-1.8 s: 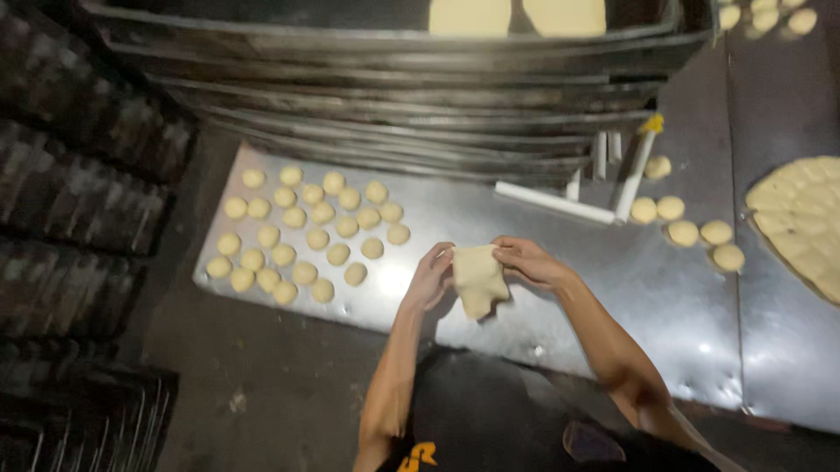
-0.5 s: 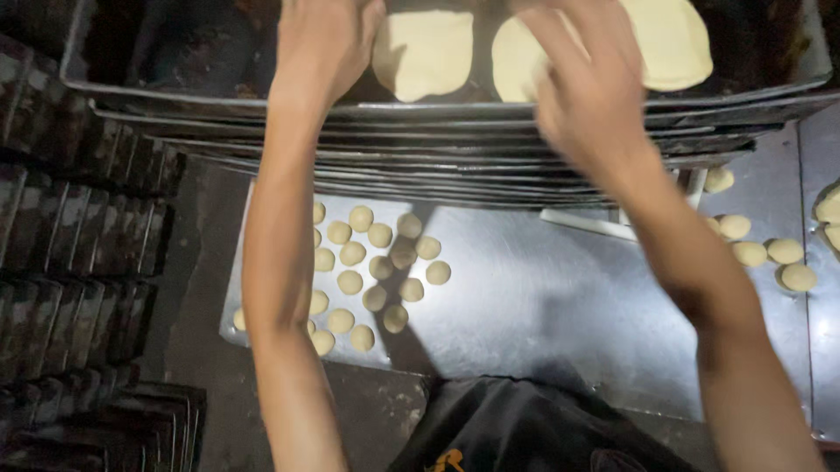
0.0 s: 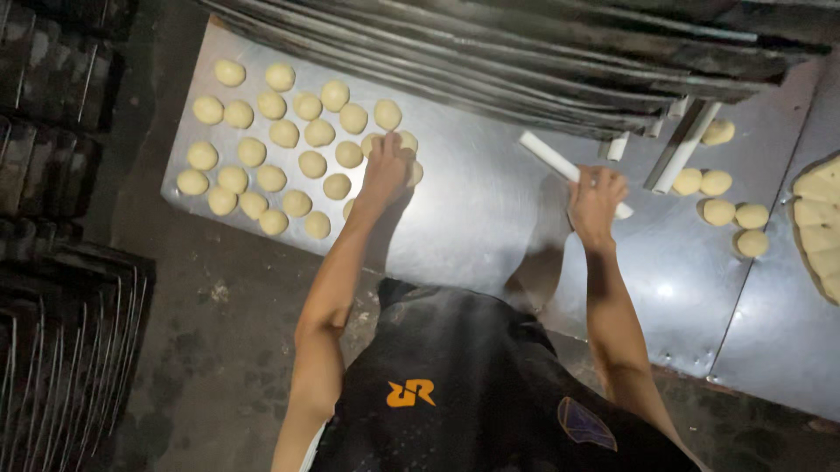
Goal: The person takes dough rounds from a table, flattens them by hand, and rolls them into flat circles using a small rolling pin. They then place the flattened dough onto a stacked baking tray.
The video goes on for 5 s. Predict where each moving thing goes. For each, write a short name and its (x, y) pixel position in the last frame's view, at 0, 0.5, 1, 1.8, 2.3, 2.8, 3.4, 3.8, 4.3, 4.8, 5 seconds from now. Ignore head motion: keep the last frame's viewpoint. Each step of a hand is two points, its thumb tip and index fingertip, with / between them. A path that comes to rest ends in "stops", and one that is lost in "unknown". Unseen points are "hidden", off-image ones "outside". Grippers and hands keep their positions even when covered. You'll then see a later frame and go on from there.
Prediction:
white rolling pin: (575, 173) (561, 208) (565, 199) (489, 258) (491, 187) (488, 251) (480, 244) (500, 190) (487, 269) (551, 201) (579, 177)
dough round: (411, 172) (518, 221) (488, 206) (468, 235) (473, 220) (473, 218) (471, 233) (477, 232) (474, 220) (479, 233) (489, 239)
left hand: (411, 165)/(413, 153) (508, 220)/(503, 199) (488, 222)/(477, 199) (450, 247)/(444, 224) (455, 146)/(441, 118) (451, 219)/(439, 196) (446, 227)/(432, 202) (461, 128)/(442, 103) (458, 236)/(449, 210) (460, 231)/(447, 208) (480, 222)/(472, 200)
right hand: (573, 184)/(581, 169) (562, 215)/(570, 198) (543, 223)/(543, 210) (511, 260)/(511, 246) (512, 162)/(511, 144) (500, 258)/(504, 242) (497, 241)/(497, 222) (504, 161)/(506, 157) (504, 276)/(497, 255) (558, 228)/(565, 212) (542, 207)/(541, 191)

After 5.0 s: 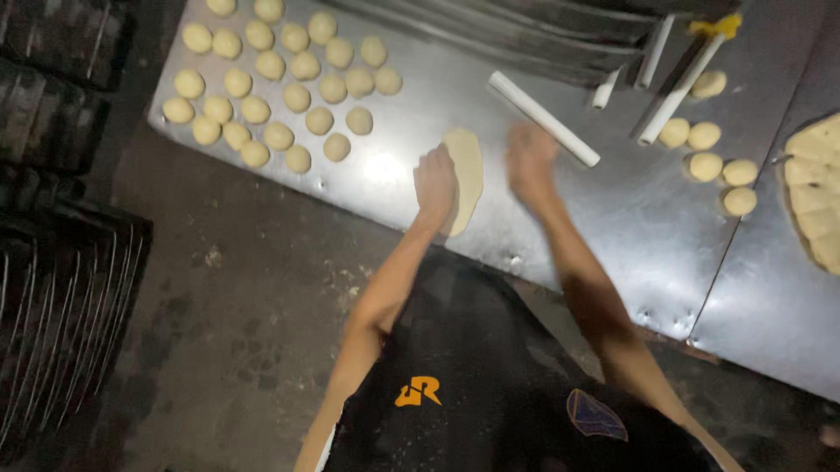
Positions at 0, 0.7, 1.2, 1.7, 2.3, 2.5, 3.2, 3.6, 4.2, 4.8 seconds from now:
dough round: (462, 181) (413, 71) outside outside outside outside outside outside outside outside
left hand: (453, 162)/(447, 139) (359, 43)/(366, 33) outside outside outside outside outside outside outside (310, 58)/(318, 48)
right hand: (515, 146)/(514, 129) (468, 47)/(456, 49) outside outside (535, 116)/(530, 104) (515, 93)/(506, 75) outside outside outside (522, 107)/(524, 101)

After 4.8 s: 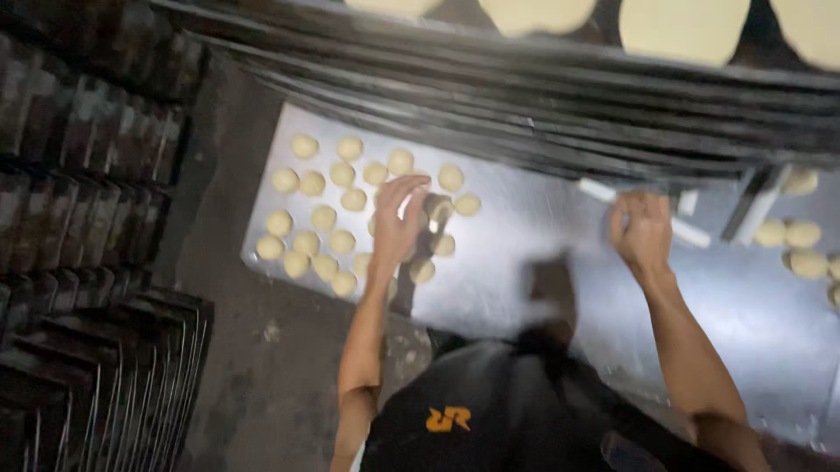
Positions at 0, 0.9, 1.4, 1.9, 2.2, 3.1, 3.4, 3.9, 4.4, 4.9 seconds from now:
white rolling pin: (643, 212) (653, 302) (664, 302) (586, 333) (582, 296) (592, 315) (592, 354) (694, 239) stops
dough round: (467, 205) (578, 297) (592, 309) (579, 319) (583, 313) (581, 321) (590, 309) (610, 307) (613, 314) outside
left hand: (417, 189)/(422, 178) (572, 299)/(555, 282) (555, 311)/(541, 289) (553, 325)/(544, 299) (552, 282)/(543, 256) (554, 272)/(537, 246) (559, 345)/(544, 317) (601, 296)/(584, 292) (567, 267)/(573, 258) outside
right hand: (614, 204)/(617, 200) (642, 306)/(649, 289) (682, 329)/(690, 309) (613, 340)/(614, 326) (611, 288)/(610, 268) (615, 331)/(619, 316) (631, 374)/(633, 361) (647, 303)/(647, 276) (651, 295)/(630, 282) outside

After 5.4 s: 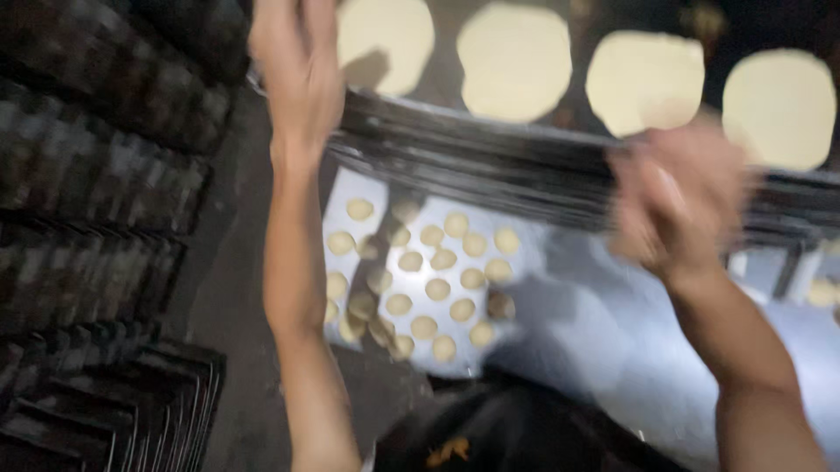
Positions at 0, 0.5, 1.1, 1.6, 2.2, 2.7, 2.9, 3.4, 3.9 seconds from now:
white rolling pin: (691, 267) (691, 267) (682, 323) (694, 327) (603, 346) (611, 272) (619, 281) (616, 370) (704, 331)
dough round: (507, 240) (511, 247) (606, 343) (608, 338) (590, 321) (597, 313) (605, 325) (602, 322) (612, 343)
left hand: (328, 16)/outside (510, 243)/(504, 229) (614, 354)/(590, 326) (588, 347)/(573, 322) (562, 328)/(555, 302) (581, 233)/(574, 211) (577, 233)/(572, 213) (573, 347)/(563, 319) (604, 336)/(586, 316)
right hand: (590, 180)/(600, 151) (684, 310)/(692, 294) (678, 335)/(692, 318) (685, 356)/(686, 344) (616, 349)/(619, 338) (635, 245)/(634, 234) (634, 279)/(636, 266) (631, 379)/(633, 365) (681, 358)/(690, 335)

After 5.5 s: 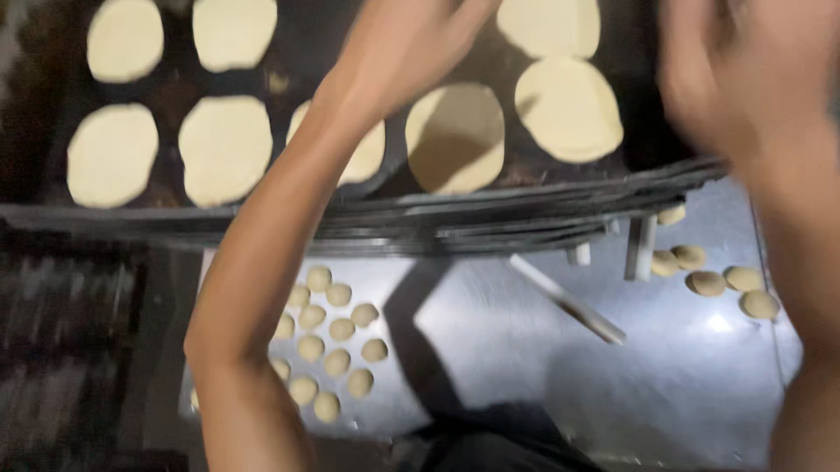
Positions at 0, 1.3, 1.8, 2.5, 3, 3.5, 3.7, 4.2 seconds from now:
white rolling pin: (567, 299) (567, 299) (517, 343) (481, 314) (492, 301) (525, 364) (550, 307) (567, 287)
dough round: (365, 315) (502, 345) (487, 348) (474, 354) (477, 352) (487, 362) (494, 364) (531, 405)
left hand: (492, 15)/(472, 0) (508, 366)/(500, 344) (460, 331)/(450, 316) (445, 294)/(427, 275) (436, 274)/(427, 258) (470, 379)/(452, 356) (483, 365)/(470, 343) (501, 387)/(508, 373)
right hand: (664, 128)/(666, 99) (526, 363)/(521, 344) (538, 346)/(532, 332) (488, 291)/(482, 277) (498, 319)/(496, 307) (552, 379)/(552, 366) (565, 338)/(564, 322) (541, 375)/(534, 370)

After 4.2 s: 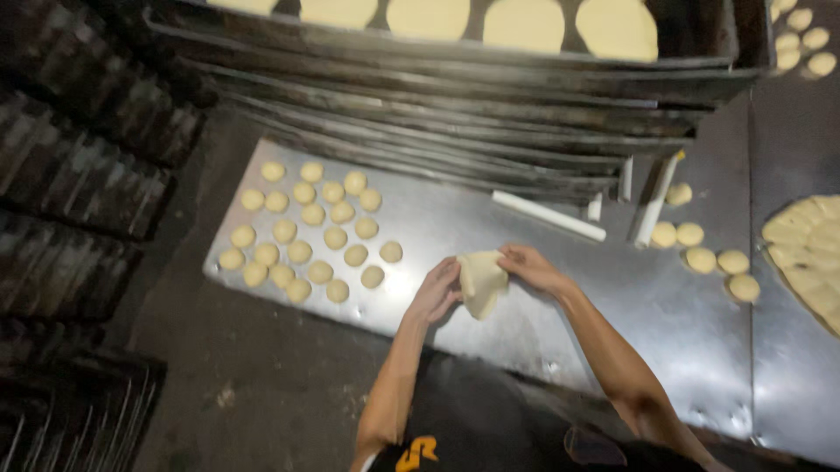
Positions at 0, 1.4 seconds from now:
dough round: (480, 282) outside
left hand: (458, 263)/(467, 259) outside
right hand: (494, 260)/(490, 260) (554, 98)/(543, 78)

